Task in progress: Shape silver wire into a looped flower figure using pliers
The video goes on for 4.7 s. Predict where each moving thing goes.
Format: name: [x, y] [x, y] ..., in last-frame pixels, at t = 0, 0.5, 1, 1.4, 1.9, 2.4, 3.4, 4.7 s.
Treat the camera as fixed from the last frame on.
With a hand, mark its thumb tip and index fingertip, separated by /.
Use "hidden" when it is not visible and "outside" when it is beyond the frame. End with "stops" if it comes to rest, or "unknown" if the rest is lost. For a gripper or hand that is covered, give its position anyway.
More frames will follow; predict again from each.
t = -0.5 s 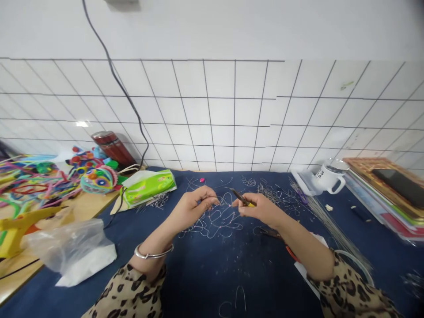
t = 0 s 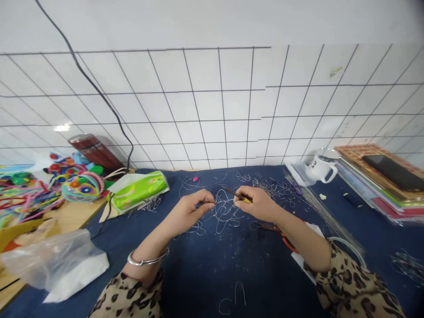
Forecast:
yellow and black needle-nose pliers: [242, 197] [241, 199] [242, 198] [242, 196] [241, 195] [240, 195] [241, 198] [231, 197]
looped silver wire flower: [225, 211] [227, 214] [228, 217] [229, 220] [229, 220] [228, 223] [226, 220] [217, 211]
left hand: [213, 204]/[215, 204] [220, 208]/[227, 205] [219, 209]/[223, 209] [220, 211]/[225, 210] [220, 213]/[223, 212] [222, 212]/[222, 209] [220, 212]/[219, 208] [209, 202]/[213, 206]
right hand: [238, 203]/[237, 203] [236, 207]/[236, 207] [237, 205]/[237, 205] [237, 204]/[236, 204] [236, 203]/[236, 203] [235, 203]/[235, 203] [236, 203]/[234, 203] [226, 201]/[226, 200]

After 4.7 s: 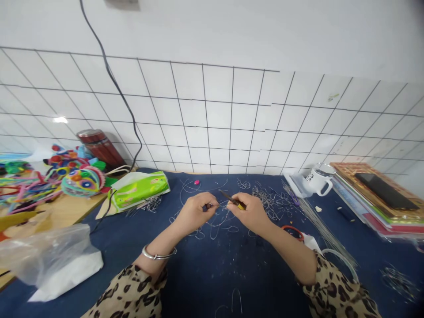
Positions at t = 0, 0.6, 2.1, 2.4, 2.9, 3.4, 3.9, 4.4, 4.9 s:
yellow and black needle-nose pliers: [235, 202] [233, 204] [234, 204] [236, 203] [233, 209] stops
looped silver wire flower: [221, 215] [223, 216] [226, 221] [226, 222] [225, 225] [223, 224] stops
left hand: [213, 206]/[217, 209] [218, 208]/[221, 207] [221, 212]/[224, 213] [221, 212]/[223, 212] [224, 215]/[224, 209] [222, 215]/[222, 206] [223, 214]/[223, 199] [222, 215]/[221, 211] [221, 215]/[220, 213]
right hand: [231, 205]/[230, 205] [232, 206]/[231, 204] [232, 207]/[230, 208] [233, 207]/[233, 205] [231, 211]/[231, 211] stops

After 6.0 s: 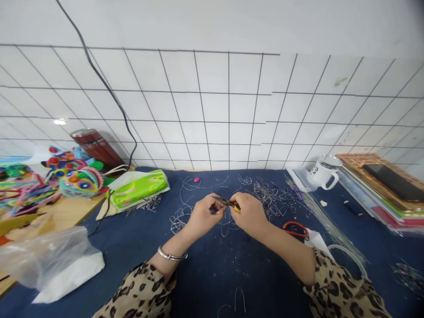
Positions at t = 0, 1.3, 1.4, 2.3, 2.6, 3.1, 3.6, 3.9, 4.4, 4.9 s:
left hand: [221, 208]/[223, 207] [224, 209]/[224, 209] [225, 208]/[223, 208] [225, 207]/[222, 207] [225, 207]/[222, 207] [224, 208]/[222, 207] [223, 212]/[227, 213] stops

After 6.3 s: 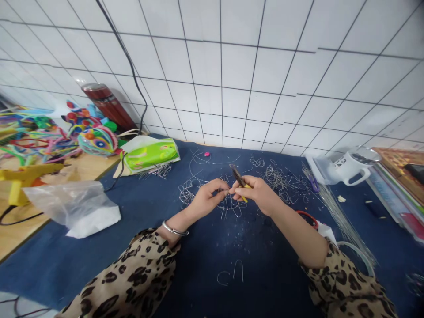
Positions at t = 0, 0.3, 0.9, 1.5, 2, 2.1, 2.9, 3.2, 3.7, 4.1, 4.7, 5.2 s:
yellow and black needle-nose pliers: [242, 183] [249, 183] [248, 198] [246, 198] [245, 199] [245, 199] [246, 202] [249, 199] stops
looped silver wire flower: [229, 199] [228, 197] [229, 202] [228, 205] [229, 209] [229, 209] [231, 207] [232, 200] [230, 193] [231, 193] [233, 197] [235, 200]
left hand: [228, 191]/[230, 193] [224, 187]/[226, 190] [226, 188]/[227, 193] [228, 192]/[228, 196] [228, 194]/[229, 197] [228, 194]/[230, 197] [230, 193]/[231, 196] [235, 201]/[232, 187] [241, 206]/[233, 195] [231, 197]/[230, 195] stops
right hand: [236, 190]/[234, 188] [244, 187]/[243, 184] [252, 198]/[249, 195] [251, 199]/[247, 195] [251, 199]/[247, 194] [250, 199]/[247, 195] [247, 204]/[248, 204] [248, 200]/[246, 198] [246, 201]/[244, 199] [246, 202]/[244, 201] [246, 203]/[245, 202] [248, 200]/[247, 198]

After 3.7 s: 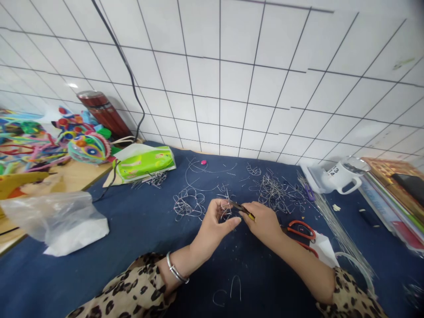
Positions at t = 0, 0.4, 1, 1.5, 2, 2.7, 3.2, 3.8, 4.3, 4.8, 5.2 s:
yellow and black needle-nose pliers: [245, 211] [244, 211] [244, 212] [244, 209] [252, 203] [247, 205] [247, 206] [246, 208] stops
looped silver wire flower: [227, 204] [228, 203] [230, 208] [232, 211] [232, 209] [234, 211] [234, 215] [234, 218] stops
left hand: [238, 218]/[230, 206] [228, 209]/[227, 206] [227, 207]/[227, 208] [226, 206]/[226, 206] [226, 203]/[226, 203] [228, 206]/[228, 207] [229, 207]/[230, 208] stops
right hand: [243, 212]/[241, 209] [243, 213]/[241, 212] [243, 214]/[242, 213] [245, 211]/[244, 208] [255, 203]/[250, 197] [255, 205]/[250, 197] [255, 205]/[249, 199] [255, 207]/[248, 200] stops

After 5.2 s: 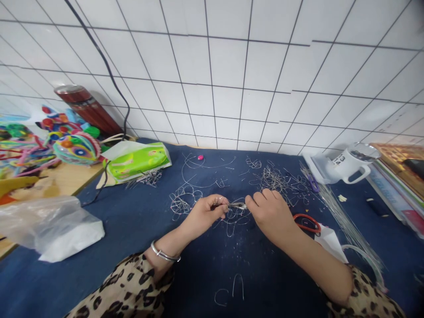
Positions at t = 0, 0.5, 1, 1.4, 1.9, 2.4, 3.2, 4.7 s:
right hand: [255, 204]/[248, 199] [256, 206]/[254, 209] [252, 209]/[252, 213] [254, 206]/[251, 207] [256, 205]/[249, 199] [254, 204]/[249, 199] [247, 213]/[251, 214] [259, 202]/[252, 198]

